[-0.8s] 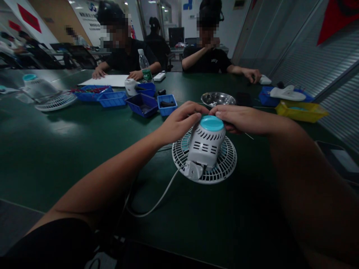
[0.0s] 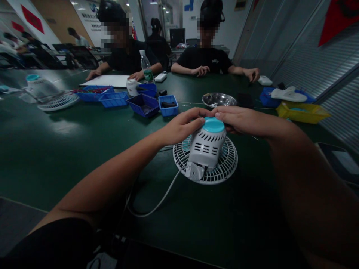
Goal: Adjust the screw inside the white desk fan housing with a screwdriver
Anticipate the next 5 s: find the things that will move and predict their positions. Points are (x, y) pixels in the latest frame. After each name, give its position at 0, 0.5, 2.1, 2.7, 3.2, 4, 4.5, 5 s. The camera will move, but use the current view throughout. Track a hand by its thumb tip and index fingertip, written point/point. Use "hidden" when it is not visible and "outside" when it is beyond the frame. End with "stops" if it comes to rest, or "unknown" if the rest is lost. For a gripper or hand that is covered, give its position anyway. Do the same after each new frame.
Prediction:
small dark-handled screwdriver: (243, 131) (243, 131) hidden (225, 125) stops
left hand: (207, 121)/(214, 119) (212, 129)/(214, 120) (203, 125)/(217, 126) (202, 128)/(215, 124) (206, 128)/(216, 124) (202, 129)/(214, 123) (214, 131)/(207, 119) (213, 125)/(207, 119)

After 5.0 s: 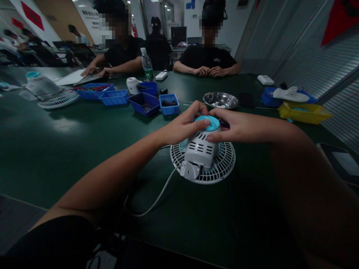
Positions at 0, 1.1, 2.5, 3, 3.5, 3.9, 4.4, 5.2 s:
small dark-handled screwdriver: (224, 125) (236, 132) hidden (221, 127) (221, 127) (230, 126) (227, 129) (225, 129)
left hand: (213, 124)/(207, 118) (209, 124)/(206, 118) (208, 127)/(216, 119) (205, 130)/(212, 119) (198, 129)/(212, 119) (208, 129)/(215, 117) (211, 125)/(217, 117) (215, 126)/(208, 116)
right hand: (203, 139)/(202, 123) (212, 124)/(205, 123) unknown

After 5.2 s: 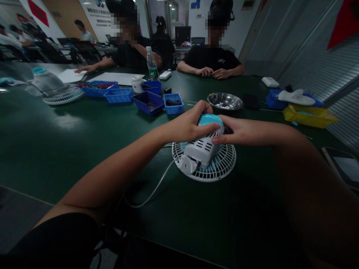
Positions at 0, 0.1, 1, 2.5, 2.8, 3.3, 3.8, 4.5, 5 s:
left hand: (219, 127)/(211, 116) (218, 128)/(214, 117) (219, 129)/(212, 118) (215, 131)/(211, 118) (215, 132)/(210, 118) (212, 124)/(215, 116) (214, 126)/(215, 119) (207, 124)/(216, 118) (214, 125)/(212, 116)
right hand: (209, 142)/(205, 127) (209, 142)/(204, 127) (208, 142)/(203, 125) (207, 141)/(205, 128) (207, 142)/(204, 128) (206, 142)/(201, 124) (206, 142)/(201, 124) (205, 141)/(201, 120) (206, 141)/(201, 125)

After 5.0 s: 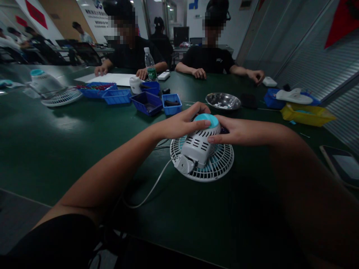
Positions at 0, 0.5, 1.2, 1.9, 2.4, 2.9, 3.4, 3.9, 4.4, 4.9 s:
left hand: (212, 124)/(209, 116) (208, 127)/(210, 116) (206, 127)/(211, 117) (204, 128)/(212, 118) (209, 129)/(208, 117) (208, 130)/(209, 118) (205, 128)/(211, 117) (208, 128)/(211, 117) (212, 128)/(215, 115) (207, 173)/(190, 126)
right hand: (204, 141)/(199, 125) (204, 141)/(199, 124) (203, 140)/(201, 124) (203, 140)/(200, 124) (203, 141)/(201, 126) (204, 141)/(201, 127) (205, 142)/(200, 125) (205, 141)/(201, 126) (205, 141)/(203, 128) (202, 143)/(207, 129)

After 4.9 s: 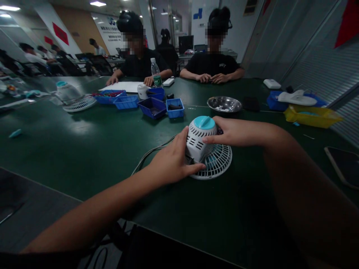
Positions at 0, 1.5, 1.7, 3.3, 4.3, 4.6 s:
white desk fan: (204, 149) (159, 141) (160, 142) (97, 120) (163, 146) (188, 155)
round turquoise fan knob: (204, 123) (147, 118) (148, 119) (73, 143) stops
small dark-handled screwdriver: (219, 131) (211, 136) (213, 135) (213, 135) (213, 135) (211, 131)
left hand: (204, 167)/(190, 126) (151, 150)/(138, 129) (154, 155)/(136, 127) (86, 110)/(104, 125) unknown
right hand: (199, 140)/(206, 130) (193, 145)/(196, 142) (194, 145)/(197, 141) (197, 145)/(199, 143) (197, 144)/(199, 143) (194, 137)/(195, 134)

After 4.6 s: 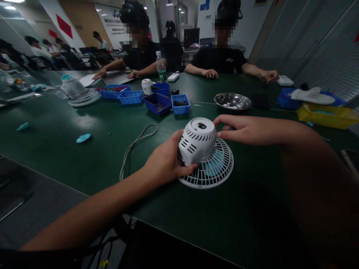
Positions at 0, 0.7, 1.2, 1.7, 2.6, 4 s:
white desk fan: (203, 152) (215, 153) (215, 152) (211, 157) (210, 163) (210, 164)
small dark-handled screwdriver: (230, 129) (236, 123) hidden hidden hidden (246, 126)
left hand: (190, 164)/(185, 130) (111, 129)/(106, 128) (140, 129)/(139, 124) (173, 129)/(175, 124) (172, 130)/(174, 126) (178, 131)/(177, 132)
right hand: (213, 134)/(210, 131) (218, 128)/(214, 126) (217, 131)/(207, 128) (215, 134)/(202, 130) (223, 136)/(212, 132) (228, 119)/(229, 124)

